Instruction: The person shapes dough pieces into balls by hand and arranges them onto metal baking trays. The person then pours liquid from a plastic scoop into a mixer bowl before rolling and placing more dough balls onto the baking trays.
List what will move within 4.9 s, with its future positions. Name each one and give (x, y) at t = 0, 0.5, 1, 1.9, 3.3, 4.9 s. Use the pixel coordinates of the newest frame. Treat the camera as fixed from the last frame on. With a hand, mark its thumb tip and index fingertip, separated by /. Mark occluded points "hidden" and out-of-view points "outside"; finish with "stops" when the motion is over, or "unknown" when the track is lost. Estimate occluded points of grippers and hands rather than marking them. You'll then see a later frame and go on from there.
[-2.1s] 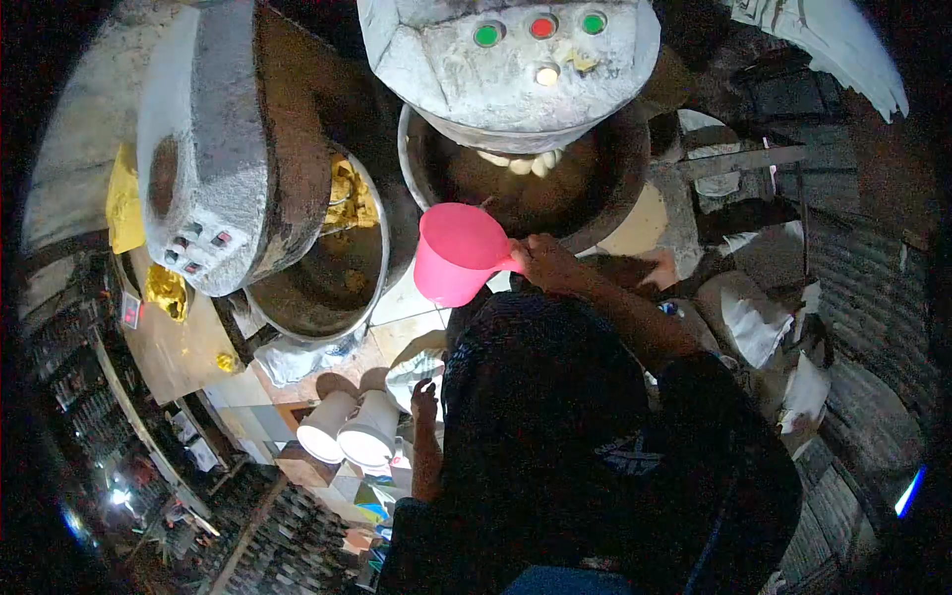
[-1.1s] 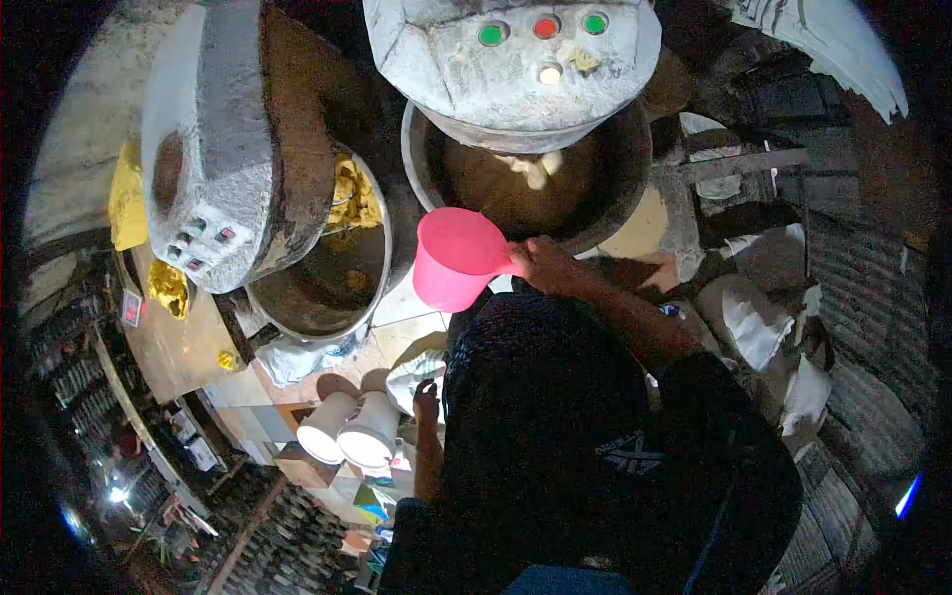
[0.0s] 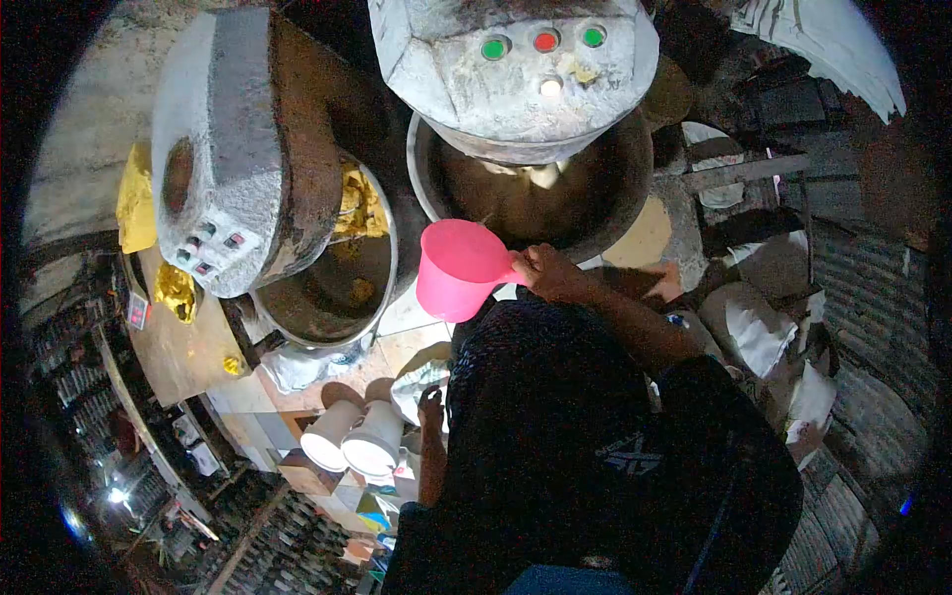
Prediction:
pink plastic scoop: (463, 269) (458, 264) (301, 239) (201, 79) hidden hidden
left hand: (442, 394)/(439, 384) (440, 395)/(440, 385) (423, 394)/(428, 392) (271, 570)/(257, 549) (180, 562)/(178, 569) (140, 449)/(140, 448)
right hand: (512, 267)/(511, 260) (510, 261)/(510, 254) (357, 235)/(364, 205) (177, 58)/(187, 26) (135, 438)/(132, 434) (138, 412)/(139, 410)

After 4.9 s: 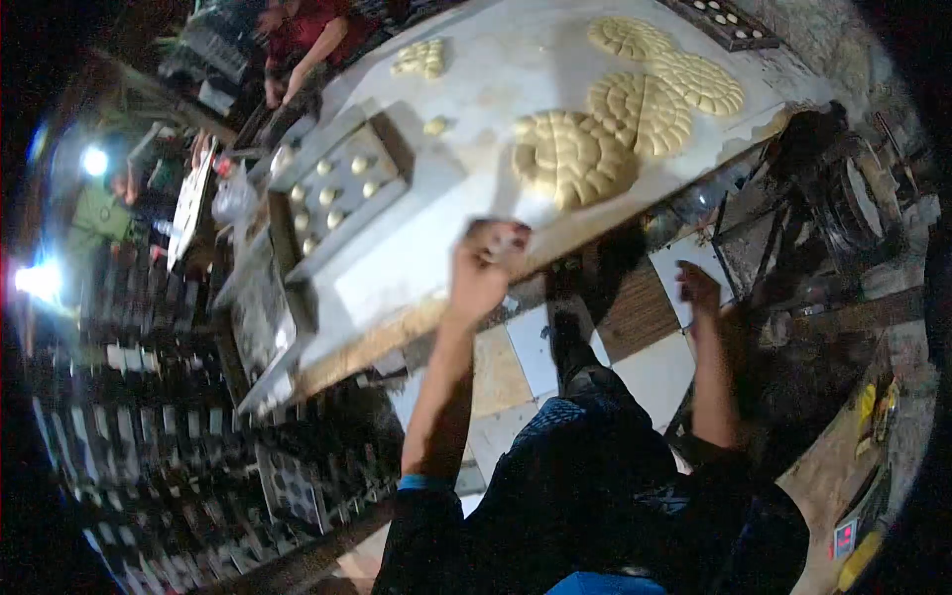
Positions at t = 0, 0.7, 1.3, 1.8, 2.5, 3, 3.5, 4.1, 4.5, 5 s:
pale dough ball: hidden hidden (404, 277) hidden hidden hidden hidden hidden (335, 291) (335, 291)
pale dough ball: hidden (584, 193) (440, 267) hidden hidden (472, 193) (462, 174) (396, 230) (370, 270) (380, 257)
left hand: (523, 253)/(522, 239) (556, 185)/(574, 195) (412, 267)/(407, 261) (377, 290)/(368, 274) (419, 283)/(412, 268) (372, 298)/(375, 288) (351, 279)/(347, 272) (340, 296)/(328, 275) (345, 303)/(312, 289) (337, 302)/(317, 290)
right hand: (683, 267)/(677, 264) (585, 182)/(586, 193) (432, 268)/(448, 254) (472, 211)/(477, 202) (462, 232)/(464, 225) (467, 190)/(466, 184) (457, 170)/(454, 164) (389, 237)/(390, 229) (368, 276)/(366, 263) (372, 271)/(373, 269)

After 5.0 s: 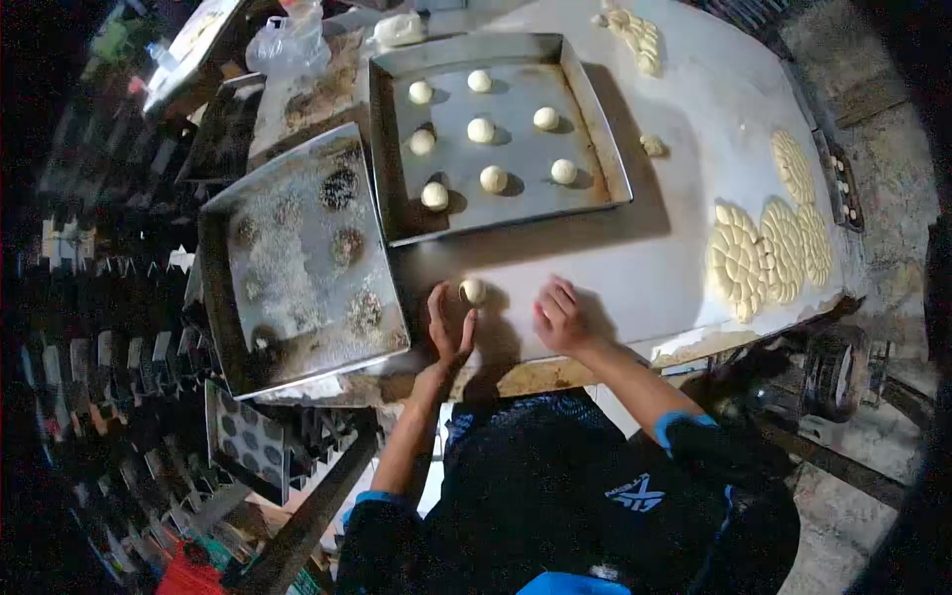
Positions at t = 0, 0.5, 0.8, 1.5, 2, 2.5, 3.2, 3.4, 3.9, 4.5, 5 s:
pale dough ball: (570, 287) (581, 272) (555, 305) (569, 298) (535, 298) (486, 297) (290, 256) (284, 247) (518, 119) (533, 76) (532, 74)
left hand: (471, 308)/(444, 280) (472, 308)/(442, 280) (473, 306)/(447, 282) (489, 334)/(474, 315) (583, 304)/(587, 274) (487, 292)/(497, 281) (240, 360)/(231, 358) (250, 352)/(241, 351) (262, 341)/(260, 343) (264, 345)/(260, 347) (256, 423)/(252, 429)
right hand: (552, 299)/(556, 298) (575, 256)/(580, 258) (551, 292)/(556, 290) (567, 317)/(573, 272) (616, 297)/(617, 260) (507, 325)/(505, 274) (297, 264)/(283, 250) (290, 247)/(281, 228) (501, 130)/(507, 106) (538, 82)/(530, 61) (588, 83)/(579, 55)

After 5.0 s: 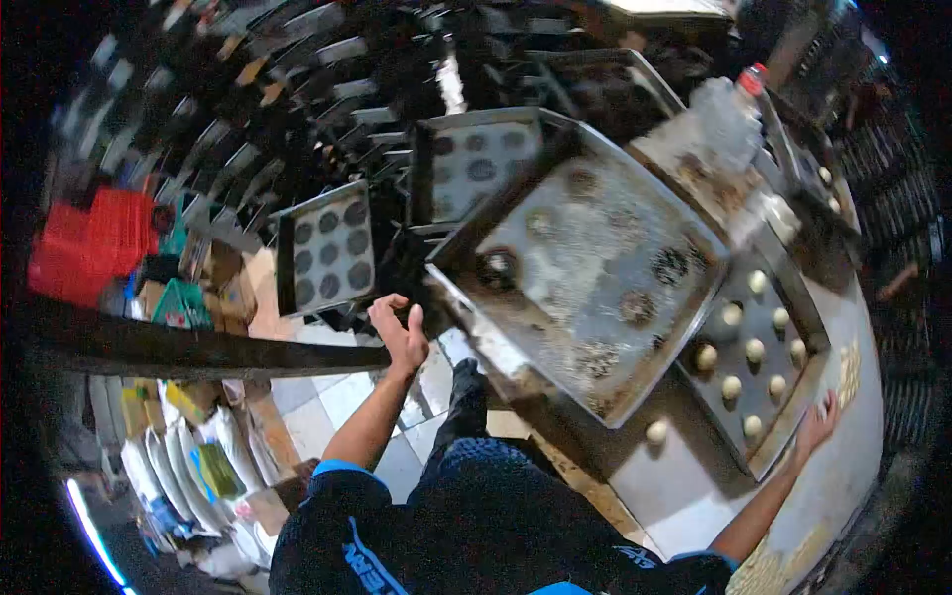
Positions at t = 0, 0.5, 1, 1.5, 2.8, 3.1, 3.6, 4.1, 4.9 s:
metal baking tray with dark round marks: (327, 250) (324, 249) (302, 227) (617, 245) (768, 344) stops
left hand: (418, 302)/(405, 299) (367, 287)/(379, 284) (309, 268)/(331, 267) (522, 450)/(533, 434) (557, 353)/(550, 313) (554, 354)/(553, 316) (548, 340)/(546, 318) (554, 345)/(554, 330) (564, 357)/(565, 343)
right hand: (816, 403)/(831, 385) (751, 594)/(748, 592) (744, 403)/(745, 399) (615, 419)/(642, 390) (649, 453)/(679, 449) (654, 450)/(666, 443) (683, 497)/(690, 500) (689, 500)/(696, 494) (714, 494)/(725, 491)

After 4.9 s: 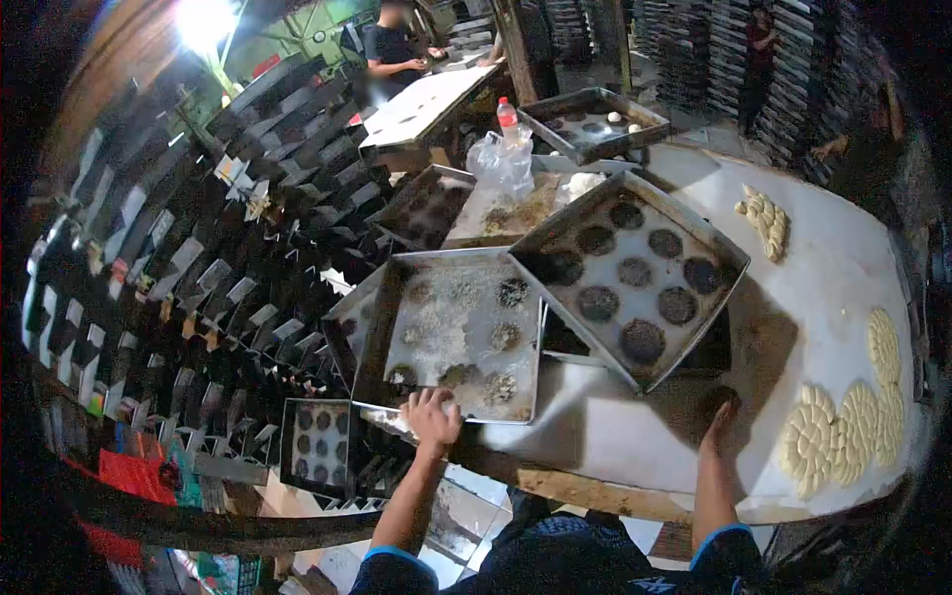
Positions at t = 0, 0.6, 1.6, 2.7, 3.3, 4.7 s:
pale dough ball: hidden (694, 433) hidden (719, 440) (687, 454) (444, 361)
left hand: (454, 403)/(449, 394) (435, 434)/(428, 426) (441, 416)/(433, 418) (440, 415)/(431, 418) (663, 470)/(675, 442) (366, 390)/(358, 386)
right hand: (718, 412)/(731, 400) (684, 429)/(693, 420) (682, 450)/(697, 432) (708, 442)/(708, 439) (698, 470)/(711, 436) (447, 364)/(435, 351)

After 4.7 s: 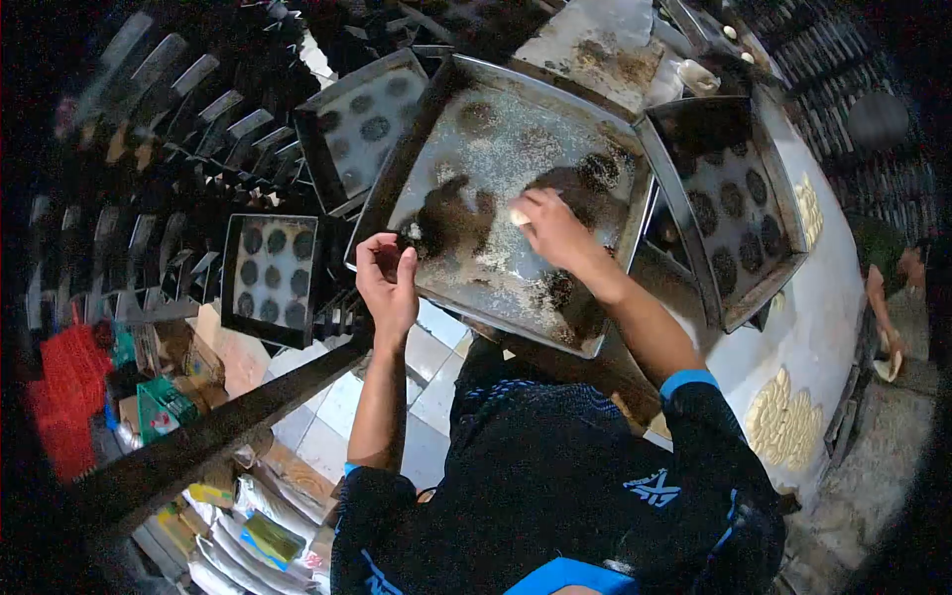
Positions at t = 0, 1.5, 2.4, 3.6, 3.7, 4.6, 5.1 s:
pale dough ball: (521, 214) (706, 213) stops
cut dough piece: hidden hidden (742, 383) (629, 293) hidden hidden hidden
cut dough piece: hidden hidden (718, 439) (739, 404) hidden hidden hidden
left hand: (411, 245)/(396, 235) (729, 397)/(747, 374) (763, 372)/(750, 367) (635, 308)/(634, 290) (655, 329)/(654, 315) (668, 312)/(665, 304) (670, 323)/(678, 317)
right hand: (527, 220)/(517, 199) (733, 423)/(736, 421) (723, 433)/(723, 433) (735, 396)/(741, 392) (724, 384)/(729, 380) (717, 363)/(729, 353) (745, 356)/(747, 350)

